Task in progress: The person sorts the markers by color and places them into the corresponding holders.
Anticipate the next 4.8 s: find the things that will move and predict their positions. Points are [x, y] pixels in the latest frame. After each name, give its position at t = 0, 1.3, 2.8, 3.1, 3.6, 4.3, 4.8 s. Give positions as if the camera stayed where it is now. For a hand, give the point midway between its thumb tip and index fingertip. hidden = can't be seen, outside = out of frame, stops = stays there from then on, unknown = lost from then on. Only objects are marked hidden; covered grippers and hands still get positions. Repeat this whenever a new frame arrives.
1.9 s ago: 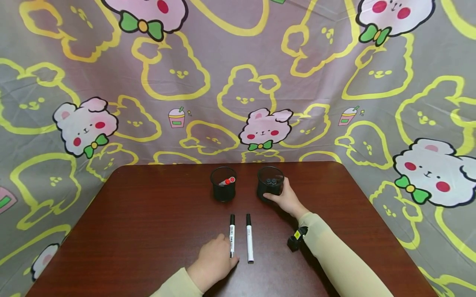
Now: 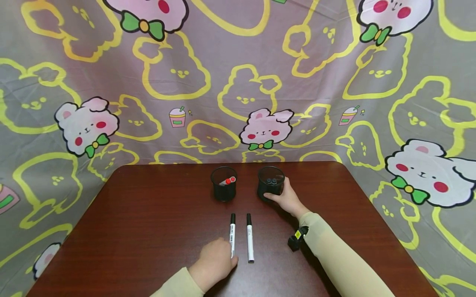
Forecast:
black-capped white marker with printed label: [232, 235] [227, 225] [225, 209] [226, 204] [230, 192] [238, 178] [248, 176]
left hand: [232, 261] [219, 238] [217, 209] [217, 205] [219, 194] [228, 181] [238, 178]

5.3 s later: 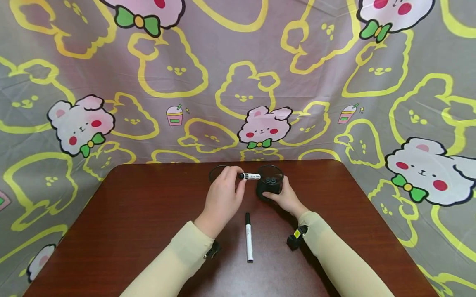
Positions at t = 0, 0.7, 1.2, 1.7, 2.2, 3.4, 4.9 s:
black-capped white marker with printed label: [252, 177] [257, 178] [257, 174] [258, 175] [261, 176] [263, 176] [264, 178]
left hand: [244, 177] [251, 175] [252, 172] [253, 172] [256, 174] [263, 175] [265, 178]

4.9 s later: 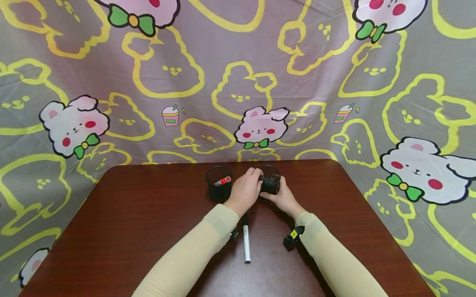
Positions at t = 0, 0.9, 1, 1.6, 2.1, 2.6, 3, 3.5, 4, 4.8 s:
left hand: [262, 178] [261, 180] [260, 180] [257, 189] [250, 197] [245, 213] [245, 225] [245, 236] [246, 242] [248, 252]

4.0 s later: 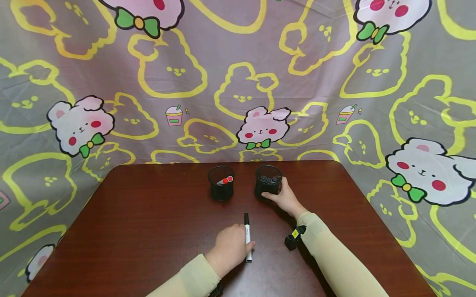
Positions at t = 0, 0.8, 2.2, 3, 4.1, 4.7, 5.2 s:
black-capped white marker: [248, 237] [248, 236] [249, 235] [246, 230] [241, 223] [241, 220] [238, 209]
left hand: [248, 240] [250, 250] [249, 254] [240, 244] [231, 227] [232, 221] [228, 211]

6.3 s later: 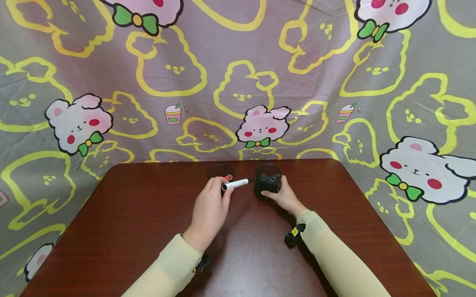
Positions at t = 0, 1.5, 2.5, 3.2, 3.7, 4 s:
black-capped white marker: [237, 183] [250, 173] [255, 173] [258, 172] stops
left hand: [230, 186] [243, 175] [249, 173] [253, 169] [254, 168] [256, 168]

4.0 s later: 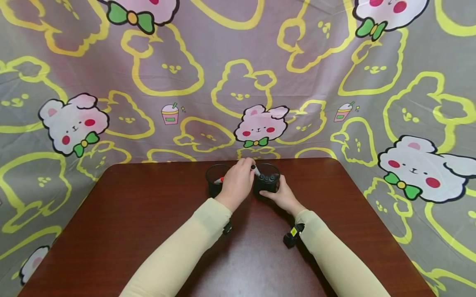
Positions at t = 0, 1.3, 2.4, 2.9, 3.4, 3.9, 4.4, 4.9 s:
left hand: [254, 168] [259, 173] [259, 174] [256, 175] [253, 179] [245, 186] [237, 196] [234, 203]

